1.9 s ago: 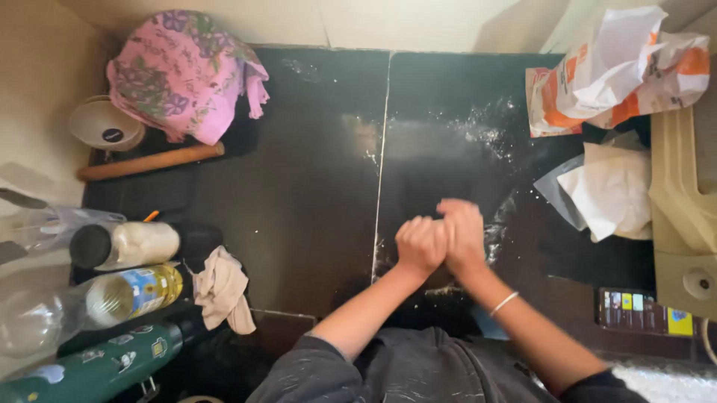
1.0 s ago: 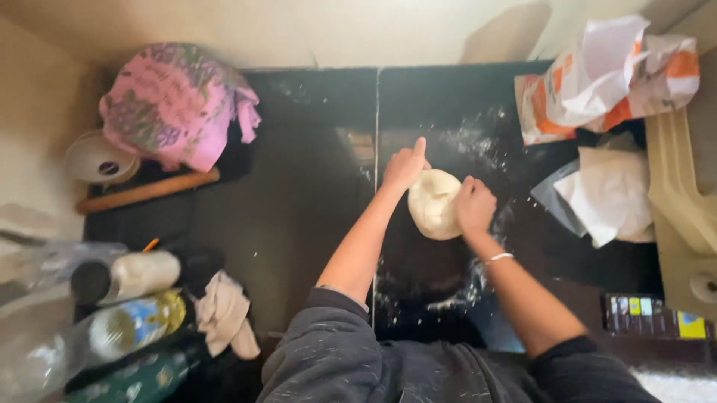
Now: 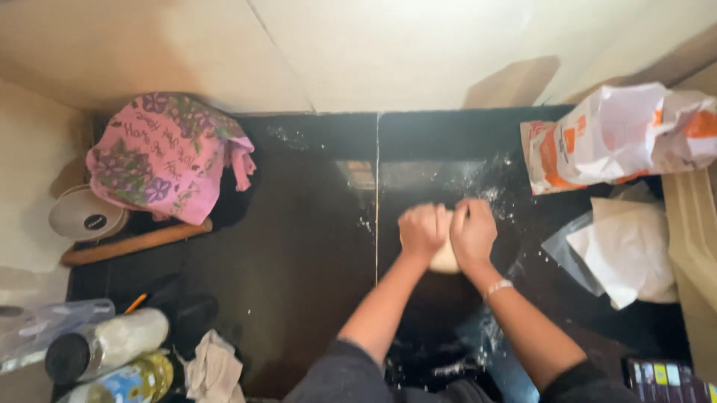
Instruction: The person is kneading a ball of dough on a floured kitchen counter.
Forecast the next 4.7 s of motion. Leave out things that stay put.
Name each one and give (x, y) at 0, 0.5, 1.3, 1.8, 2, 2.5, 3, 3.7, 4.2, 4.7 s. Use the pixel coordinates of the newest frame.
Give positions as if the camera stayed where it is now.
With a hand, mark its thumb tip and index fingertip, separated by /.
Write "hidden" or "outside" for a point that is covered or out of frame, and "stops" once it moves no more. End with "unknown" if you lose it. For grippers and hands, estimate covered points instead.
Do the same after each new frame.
ball of pale dough: (446, 243) (435, 266) (435, 252) (435, 264) (439, 262) (448, 257) (445, 229) (452, 246) (456, 244) (413, 260)
left hand: (442, 207)/(436, 222) (442, 219)/(434, 235) (425, 220)/(412, 192) (427, 208)/(429, 233) (451, 273)/(446, 295) (436, 222)/(433, 239) (426, 173)/(424, 197) (489, 217)/(471, 196) (446, 204)/(432, 215) (384, 242)/(383, 241)
right hand: (464, 207)/(458, 211) (470, 232)/(459, 237) (448, 220)/(446, 214) (469, 225)/(466, 224) (465, 270)/(452, 266) (460, 219)/(454, 215) (478, 201)/(469, 207) (509, 246)/(503, 241) (487, 218)/(474, 230) (404, 240)/(419, 252)

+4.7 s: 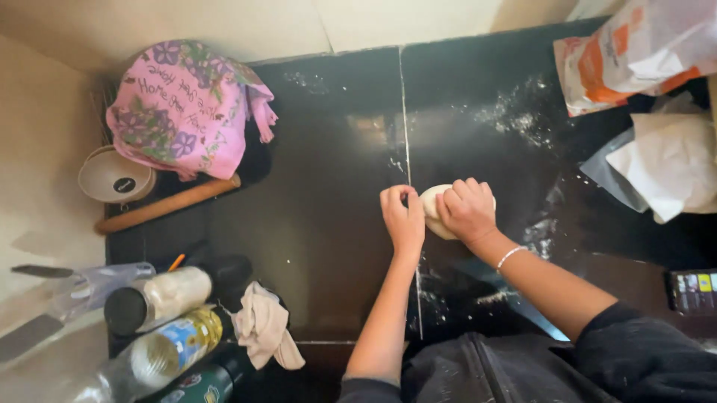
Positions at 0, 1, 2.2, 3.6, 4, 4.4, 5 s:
ball of pale dough: (446, 210) (478, 209) (459, 233) (482, 208) (473, 186) (470, 172) (471, 207)
left hand: (415, 195)/(413, 194) (469, 187)/(464, 167) (436, 221)/(437, 226) (477, 248)/(464, 232) (463, 237)/(463, 226) (453, 215)/(441, 182) (474, 257)/(478, 263)
right hand: (436, 191)/(452, 202) (499, 229)/(497, 216) (445, 201)/(464, 217) (471, 200)/(484, 219) (445, 151)/(460, 159) (510, 108)/(507, 126) (452, 200)/(468, 216)

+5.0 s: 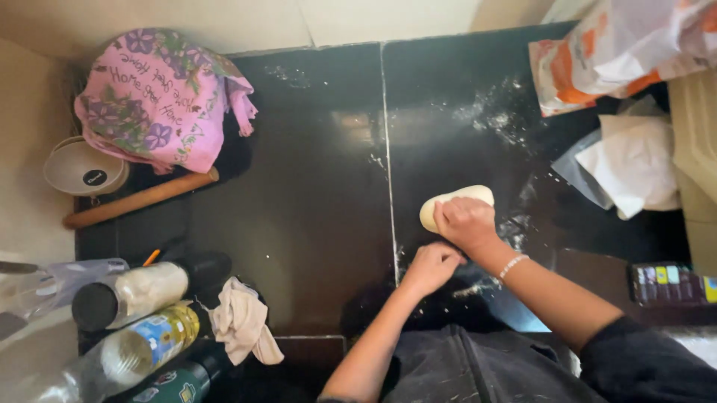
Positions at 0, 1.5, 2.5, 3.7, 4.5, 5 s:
ball of pale dough: (455, 208) (456, 196) (459, 207) (447, 198) (440, 169) (434, 201)
left hand: (458, 257)/(462, 263) (443, 251)/(450, 245) (443, 258)/(450, 246) (437, 248)/(445, 223) (403, 212)/(403, 186) (451, 234)/(450, 217)
right hand: (437, 202)/(453, 217) (422, 183)/(438, 193) (437, 207)/(451, 222) (430, 202)/(447, 215) (477, 111)/(469, 115) (431, 182)/(446, 196)

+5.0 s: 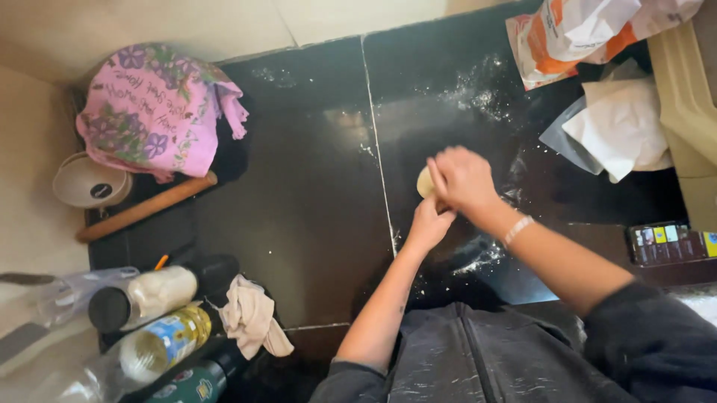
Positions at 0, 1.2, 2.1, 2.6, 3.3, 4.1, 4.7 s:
ball of pale dough: (436, 182) (442, 176) (433, 147) (450, 190) (447, 156) (447, 177) (435, 150)
left hand: (456, 215)/(454, 199) (440, 215)/(434, 194) (415, 227)/(414, 204) (456, 250)/(453, 212) (416, 202)/(408, 172) (440, 231)/(437, 209) (421, 210)/(394, 171)
right hand: (430, 162)/(447, 175) (421, 139)/(441, 154) (428, 90)/(433, 96) (426, 171)/(445, 181) (398, 137)/(418, 139) (422, 179)/(435, 191) (441, 75)/(421, 96)

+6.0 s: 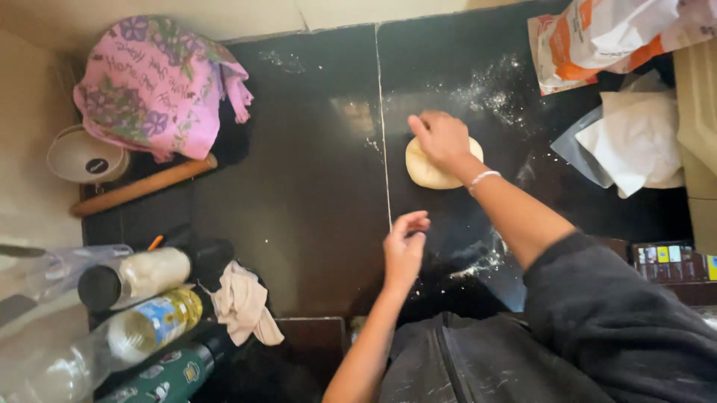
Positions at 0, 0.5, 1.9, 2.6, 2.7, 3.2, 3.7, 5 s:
ball of pale dough: (443, 162) (447, 167) hidden (416, 173) (417, 173) (426, 173) (437, 173) (433, 180)
left hand: (420, 237)/(425, 215) (451, 156)/(435, 144) (445, 206)/(439, 173) (415, 99)/(411, 110) (415, 118)/(403, 133) (447, 209)/(450, 184) (445, 119)/(442, 101) (457, 141)/(451, 108)
right hand: (408, 118)/(423, 134) (523, 148)/(500, 172) (443, 192)/(435, 185) (441, 167)/(443, 180) (455, 152)/(455, 164) (454, 217)/(444, 193) (460, 127)/(459, 142) (458, 148)/(454, 149)

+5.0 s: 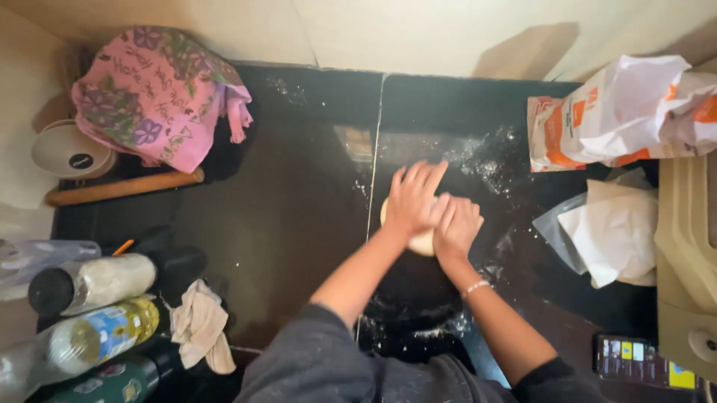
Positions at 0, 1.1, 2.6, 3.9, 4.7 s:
ball of pale dough: (417, 229) (436, 245) (455, 238) (425, 237) (426, 247)
left hand: (446, 196)/(446, 162) (433, 223)/(432, 192) (502, 230)/(483, 220) (434, 230)/(432, 237) (415, 208)/(411, 222)
right hand: (447, 202)/(443, 201) (438, 229)/(438, 207) (543, 281)/(536, 270) (431, 242)/(426, 226) (424, 210)/(431, 219)

